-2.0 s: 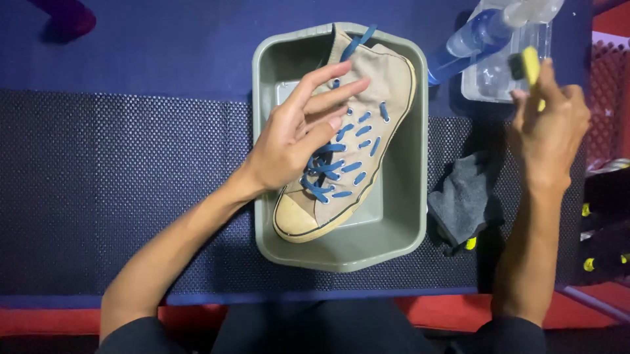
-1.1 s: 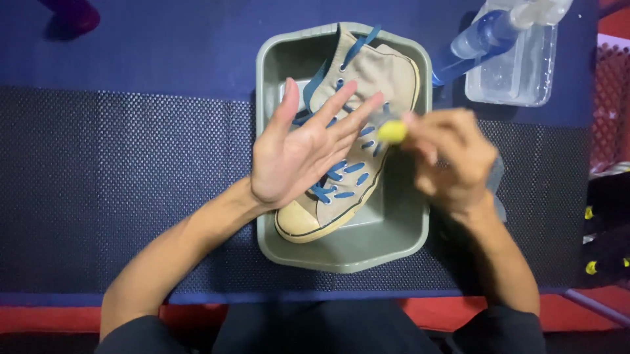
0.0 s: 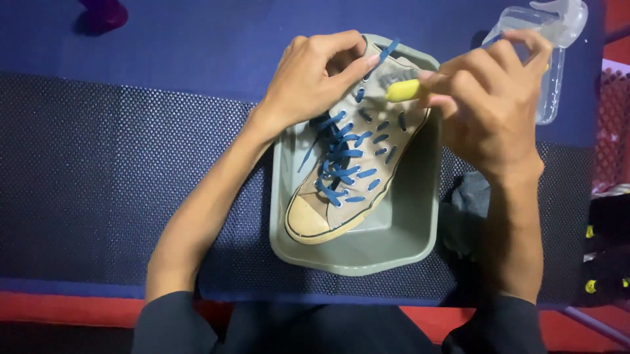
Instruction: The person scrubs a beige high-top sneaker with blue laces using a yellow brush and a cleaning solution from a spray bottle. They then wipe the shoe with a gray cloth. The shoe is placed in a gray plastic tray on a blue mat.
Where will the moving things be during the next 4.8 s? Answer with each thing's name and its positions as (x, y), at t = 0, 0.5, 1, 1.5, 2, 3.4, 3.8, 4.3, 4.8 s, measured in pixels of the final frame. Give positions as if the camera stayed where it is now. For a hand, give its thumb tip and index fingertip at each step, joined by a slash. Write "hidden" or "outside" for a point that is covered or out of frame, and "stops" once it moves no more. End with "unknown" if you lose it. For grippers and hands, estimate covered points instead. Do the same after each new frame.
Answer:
yellow scrub brush: (455, 79) (412, 80) (409, 80) (411, 76) (425, 63) (409, 94) (419, 80) (403, 93) (412, 91)
left hand: (377, 56)/(357, 73) (372, 52)/(354, 70) (371, 48)/(356, 70) (373, 46)/(360, 70) (359, 33)/(358, 66) (369, 51)/(369, 53) stops
right hand: (430, 93)/(431, 81) (371, 83)/(382, 105) (371, 90)/(377, 106) (384, 85)/(383, 96) (387, 60)/(401, 81) (365, 115)/(367, 113) (376, 82)/(390, 97) (354, 102)/(368, 111) (368, 96)/(379, 114)

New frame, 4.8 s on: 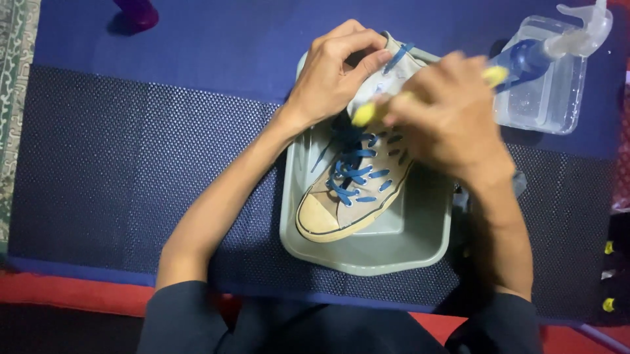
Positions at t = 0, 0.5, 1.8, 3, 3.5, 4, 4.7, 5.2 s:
yellow scrub brush: (428, 94) (421, 103) (433, 110) (455, 96) (443, 103) (432, 105) (453, 99) (453, 91)
right hand: (385, 98)/(395, 116) (381, 109)/(383, 120) (391, 129)/(384, 119) (431, 103)/(403, 102) (414, 114)/(395, 113) (387, 117)/(390, 113) (426, 104)/(405, 107) (424, 98)/(411, 96)

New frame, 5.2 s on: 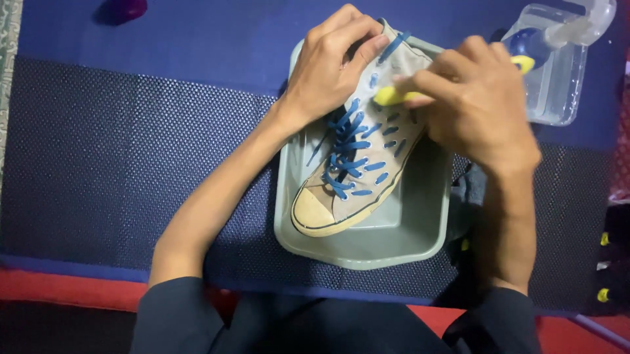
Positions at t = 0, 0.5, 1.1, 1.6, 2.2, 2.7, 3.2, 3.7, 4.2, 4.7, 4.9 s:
yellow scrub brush: (451, 82) (446, 104) (439, 105) (431, 102) (425, 116) (449, 104) (419, 117) (413, 122) (429, 121) (454, 113) (456, 117)
right hand: (421, 89)/(408, 87) (417, 117)/(401, 110) (404, 119)/(400, 113) (390, 120)/(384, 113) (402, 130)/(378, 132) (422, 122)/(405, 115) (406, 132)/(383, 133) (374, 145)/(375, 134) (403, 133)/(388, 132) (424, 126)/(406, 120) (429, 124)/(403, 127)

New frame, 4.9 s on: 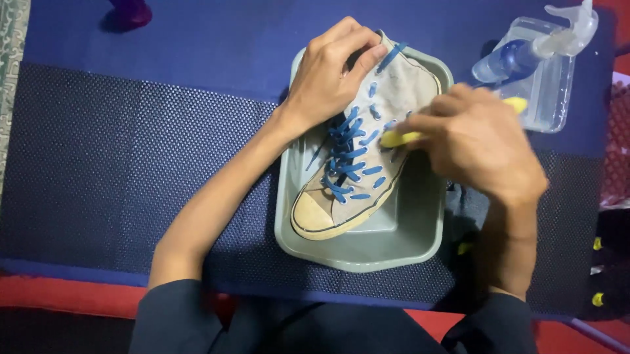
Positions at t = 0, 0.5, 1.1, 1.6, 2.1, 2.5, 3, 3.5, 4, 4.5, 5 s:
yellow scrub brush: (451, 122) (440, 118) (439, 117) (422, 128) (417, 123) (409, 136) (409, 136) (431, 128) (443, 127) (446, 126) (458, 120)
right hand: (424, 129)/(400, 132) (412, 133)/(397, 132) (416, 139)/(399, 135) (398, 147)/(382, 145) (403, 131)/(398, 143) (395, 150)/(366, 154) (393, 152)/(366, 154) (407, 145)/(394, 141) (413, 148)/(398, 139) (418, 143)/(399, 138) (452, 139)/(412, 136)

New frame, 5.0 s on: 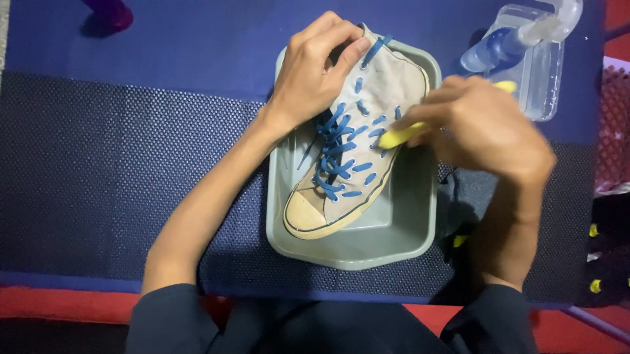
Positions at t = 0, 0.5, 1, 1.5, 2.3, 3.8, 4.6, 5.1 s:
yellow scrub brush: (445, 114) (458, 99) (462, 93) (457, 87) (435, 104) (410, 103) (403, 111) (402, 109)
right hand: (440, 133)/(400, 131) (440, 108)/(410, 111) (429, 110)/(414, 104) (426, 103)/(413, 93) (408, 118)/(387, 113) (378, 112)/(366, 113) (378, 129)/(357, 122) (364, 132)/(355, 119)

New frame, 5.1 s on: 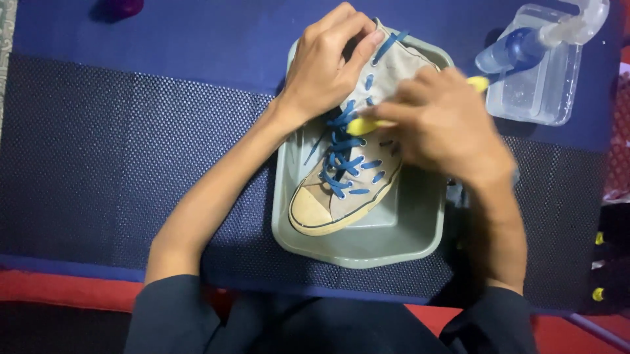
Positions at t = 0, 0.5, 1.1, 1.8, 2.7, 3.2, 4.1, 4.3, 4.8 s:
yellow scrub brush: (416, 106) (424, 107) (462, 111) (476, 101) (465, 101) (480, 89) (452, 86) (490, 86) (485, 97)
right hand: (376, 129)/(368, 115) (402, 123)/(376, 118) (441, 135)/(415, 121) (445, 115)/(429, 107) (437, 114)/(421, 111) (448, 98)/(432, 94) (420, 88)/(401, 87) (455, 91)/(438, 86) (451, 103)/(433, 106)

